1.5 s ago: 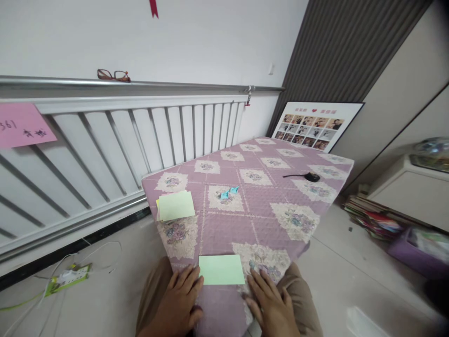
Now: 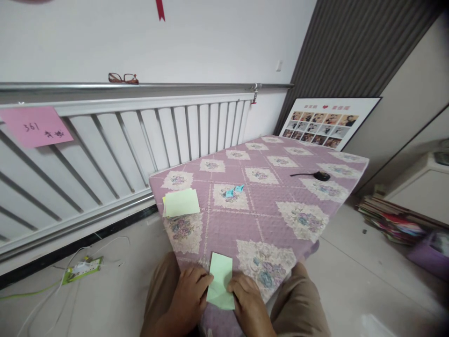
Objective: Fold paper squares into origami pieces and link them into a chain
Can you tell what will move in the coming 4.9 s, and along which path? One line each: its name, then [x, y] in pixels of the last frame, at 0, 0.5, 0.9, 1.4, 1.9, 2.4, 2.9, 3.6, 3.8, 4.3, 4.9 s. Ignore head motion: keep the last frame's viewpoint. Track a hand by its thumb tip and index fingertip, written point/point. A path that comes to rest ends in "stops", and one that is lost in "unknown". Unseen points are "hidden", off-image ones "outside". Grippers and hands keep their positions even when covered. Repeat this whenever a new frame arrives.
light green origami paper: [221, 280] [222, 272] [221, 271] [221, 271] [222, 272] [221, 271] [221, 272] [221, 271] [229, 268] [229, 279] [227, 275]
left hand: [201, 292]/[214, 281] [208, 279]/[209, 284] [211, 271]/[209, 279] [212, 271]/[208, 280] [213, 271]/[216, 271] [214, 276]/[221, 263] [206, 279]/[210, 257] [205, 279]/[208, 257] [203, 281]/[204, 256] [209, 293]/[219, 293] [206, 276]/[207, 280]
right hand: [235, 291]/[229, 294] [231, 280]/[230, 285] [231, 273]/[234, 283] [231, 273]/[235, 282] [232, 273]/[234, 277] [227, 280]/[223, 270] [234, 279]/[235, 259] [231, 286]/[232, 284] [238, 283]/[236, 285] [234, 299]/[228, 295] [231, 285]/[232, 288]

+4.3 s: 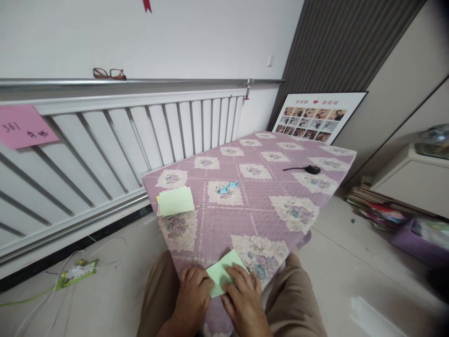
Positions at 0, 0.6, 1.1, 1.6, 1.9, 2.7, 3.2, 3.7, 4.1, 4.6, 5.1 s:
light green origami paper: [224, 273] [223, 270] [222, 269] [222, 270] [224, 268] [226, 271] [227, 267] [214, 277] [222, 275] [224, 272] [223, 268]
left hand: [204, 289]/[215, 288] [202, 272]/[202, 277] [203, 268]/[200, 274] [204, 269]/[206, 268] [214, 284]/[220, 276] [194, 285]/[203, 277] [209, 278]/[211, 276] [194, 259]/[199, 249] [217, 304]/[221, 279] [216, 294]/[223, 283] [205, 277]/[209, 279]
right hand: [229, 293]/[224, 290] [226, 279]/[227, 283] [225, 277]/[228, 281] [226, 277]/[229, 278] [228, 278]/[229, 279] [227, 291]/[222, 287] [224, 282]/[224, 287] [224, 271]/[224, 280] [233, 271]/[234, 266] [234, 277]/[230, 281] [228, 282]/[227, 286]

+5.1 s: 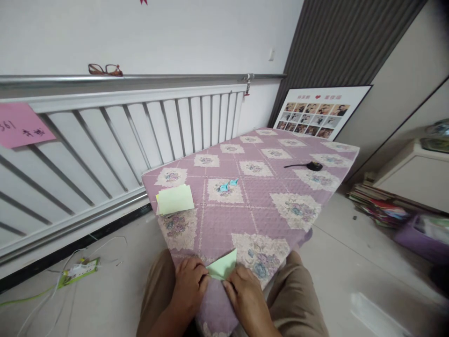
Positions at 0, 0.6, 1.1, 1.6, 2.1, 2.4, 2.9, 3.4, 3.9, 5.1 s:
light green origami paper: [223, 266] [222, 265] [222, 265] [225, 265] [223, 267] [222, 267] [226, 266] [226, 266] [228, 276] [220, 289]
left hand: [205, 276]/[208, 277] [205, 265]/[203, 270] [206, 263]/[202, 269] [217, 275]/[219, 273] [200, 281]/[209, 274] [195, 273]/[202, 271] [217, 271]/[216, 261] [216, 276]/[220, 265] [212, 276]/[209, 252] [215, 293]/[218, 286]
right hand: [228, 280]/[227, 284] [227, 272]/[231, 281] [227, 273]/[230, 281] [230, 276]/[231, 279] [230, 276]/[231, 281] [230, 276]/[232, 282] [231, 274]/[241, 251] [232, 276]/[237, 256] [230, 284]/[224, 273] [238, 290]/[230, 283]

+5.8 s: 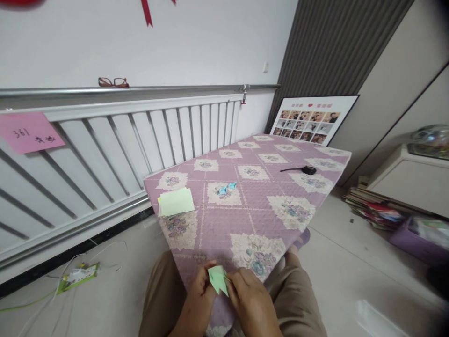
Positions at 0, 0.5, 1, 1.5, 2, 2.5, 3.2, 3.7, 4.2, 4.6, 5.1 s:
light green origami paper: [218, 279] [218, 272] [223, 268] [226, 277] [224, 280] stops
left hand: [220, 283]/[217, 263] [225, 274]/[226, 270] [221, 271]/[224, 265] [222, 268]/[225, 262] [211, 272]/[222, 268] [217, 274]/[222, 270] [224, 315]/[226, 288] [218, 312]/[225, 288] [213, 300]/[221, 277] [210, 291]/[219, 279] [212, 276]/[214, 282]
right hand: [227, 279]/[227, 285] [229, 277]/[227, 282] [233, 277]/[230, 281] [235, 273]/[234, 276] [237, 276]/[229, 272] [237, 282]/[227, 276] [234, 288]/[223, 274] [222, 278]/[221, 252] [232, 297]/[221, 280] [229, 288]/[223, 281] [229, 278]/[228, 281]

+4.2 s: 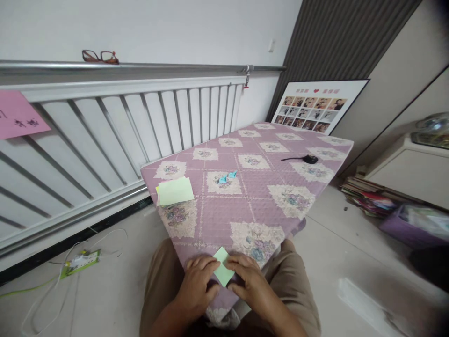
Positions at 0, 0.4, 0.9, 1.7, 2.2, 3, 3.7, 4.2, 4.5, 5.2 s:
left hand: [214, 286]/[222, 264] [211, 277]/[220, 266] [213, 263]/[215, 269] [212, 258]/[216, 259] [214, 269]/[221, 264] [215, 259]/[218, 262] [212, 258]/[216, 262] [213, 263]/[217, 262] [214, 272]/[219, 264] [214, 267]/[216, 266]
right hand: [232, 282]/[222, 267] [230, 275]/[224, 268] [230, 265]/[229, 268] [232, 254]/[233, 257] [232, 270]/[224, 262] [229, 284]/[224, 268] [220, 277]/[217, 255] [225, 298]/[219, 252] [226, 297]/[219, 253] [229, 299]/[220, 253]

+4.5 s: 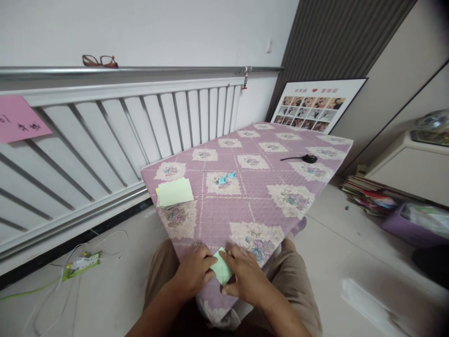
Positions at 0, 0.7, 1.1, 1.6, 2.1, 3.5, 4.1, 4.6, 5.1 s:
left hand: [214, 272]/[219, 264] [213, 267]/[216, 266] [218, 284]/[219, 266] [215, 267]/[219, 262] [215, 259]/[219, 260] [214, 270]/[220, 262] [212, 289]/[223, 277] [213, 292]/[224, 280] [209, 291]/[219, 280]
right hand: [226, 297]/[219, 253] [228, 299]/[219, 253] [225, 288]/[218, 253] [224, 284]/[219, 254] [227, 269]/[220, 255] [230, 271]/[224, 266] [235, 278]/[227, 268] [227, 265]/[226, 264] [225, 267]/[225, 268]

